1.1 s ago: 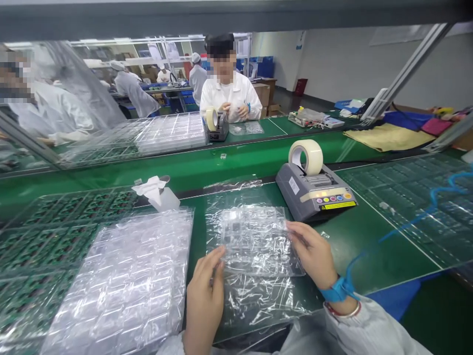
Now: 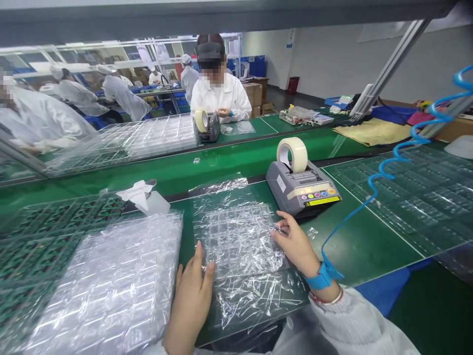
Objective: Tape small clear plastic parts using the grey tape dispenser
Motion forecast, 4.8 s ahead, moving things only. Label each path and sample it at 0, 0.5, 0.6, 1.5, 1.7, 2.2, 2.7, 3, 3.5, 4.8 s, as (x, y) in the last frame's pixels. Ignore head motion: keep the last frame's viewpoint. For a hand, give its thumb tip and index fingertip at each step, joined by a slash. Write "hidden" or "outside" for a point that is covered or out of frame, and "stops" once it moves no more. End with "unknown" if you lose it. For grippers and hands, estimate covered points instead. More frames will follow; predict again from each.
clear plastic grid tray: (240, 242) (242, 240) (242, 240) (247, 241) (247, 241) (253, 242) (256, 242) (250, 239) (251, 243) hidden
left hand: (210, 260)/(198, 242) (214, 260)/(201, 243) (215, 260)/(202, 243) (250, 238)/(235, 220) (268, 207)/(262, 207) (262, 203)/(259, 203) (260, 207)/(261, 207) (260, 200)/(259, 201) (249, 214)/(253, 195) (227, 239)/(247, 211)
right hand: (273, 231)/(276, 214) (268, 231)/(276, 210) (267, 231)/(275, 211) (276, 229)/(278, 214) (288, 237)/(285, 221) (289, 247)/(276, 233) (277, 226)/(279, 201) (266, 217)/(262, 207) (266, 225)/(260, 216) unknown

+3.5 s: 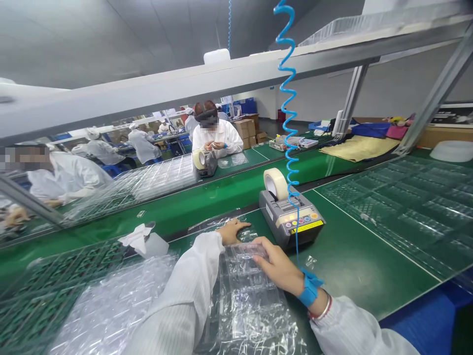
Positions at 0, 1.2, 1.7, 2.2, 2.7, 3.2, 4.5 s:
clear plastic grid tray: (244, 281) hidden (231, 289) (233, 293) (235, 286) (235, 286) (239, 289)
left hand: (246, 247)/(250, 225) (223, 279)/(243, 244) outside/(204, 330) outside (254, 327)/(255, 294) (246, 331)/(254, 320) (193, 340)/(199, 323)

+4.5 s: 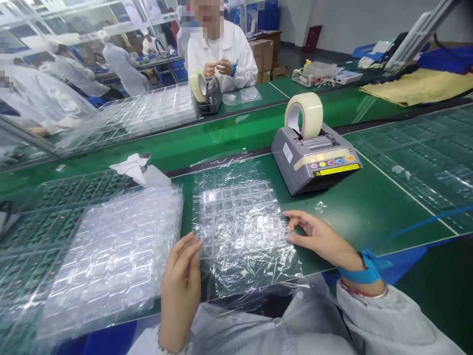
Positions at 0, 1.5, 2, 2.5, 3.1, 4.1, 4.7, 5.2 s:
clear plastic grid tray: (242, 221) (240, 219) (242, 215) (243, 221) (254, 212) stops
left hand: (198, 255)/(203, 243) (202, 249)/(204, 236) (197, 247)/(205, 235) (212, 244)/(211, 230) (274, 239)/(276, 218) (272, 234)/(274, 225) (268, 206)/(287, 204) (272, 199)/(275, 208)
right hand: (287, 235)/(282, 214) (288, 230)/(284, 215) (287, 229)/(282, 214) (290, 238)/(282, 214) (293, 238)/(286, 212) (285, 229)/(286, 227) (288, 227)/(289, 216) (286, 223)/(286, 217)

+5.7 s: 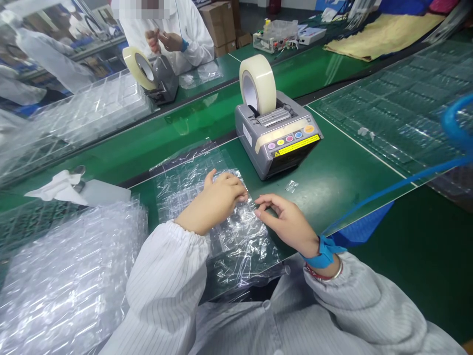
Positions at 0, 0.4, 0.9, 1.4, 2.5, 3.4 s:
right hand: (257, 211)/(255, 203) (248, 203)/(244, 203) (251, 204)/(245, 206) (253, 203)/(246, 208) (248, 207)/(243, 206) (247, 202)/(245, 207)

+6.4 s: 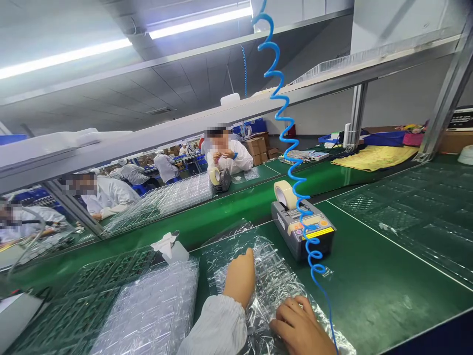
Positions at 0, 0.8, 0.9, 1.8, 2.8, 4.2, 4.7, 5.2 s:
thin clear plastic film strip: (256, 274) (254, 276) (255, 278) (240, 286) (240, 292) (237, 291) (241, 229) (223, 224)
left hand: (248, 259)/(250, 261) (249, 258)/(250, 260) (251, 259)/(252, 260) (239, 283)/(239, 273) (239, 282)/(239, 282) (231, 266)/(230, 269) (230, 228)/(228, 230) (221, 205)/(219, 209)
right hand: (272, 323)/(272, 328) (275, 326)/(278, 332) (269, 340)/(276, 326) (254, 306)/(260, 315) (250, 344)/(252, 321) unknown

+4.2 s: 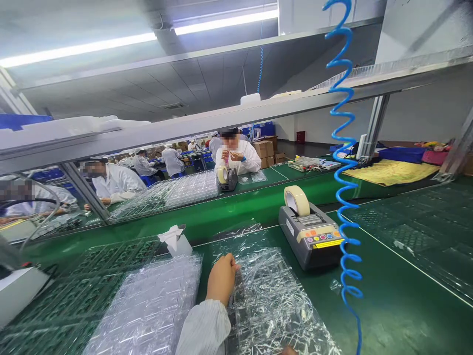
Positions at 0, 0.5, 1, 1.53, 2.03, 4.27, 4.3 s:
thin clear plastic film strip: (239, 291) (247, 229) (229, 222) (241, 226) (238, 222) stops
left hand: (235, 265)/(233, 268) (236, 227)/(233, 228) (229, 203)/(226, 206) (264, 241)/(267, 237) (275, 288)/(270, 293) unknown

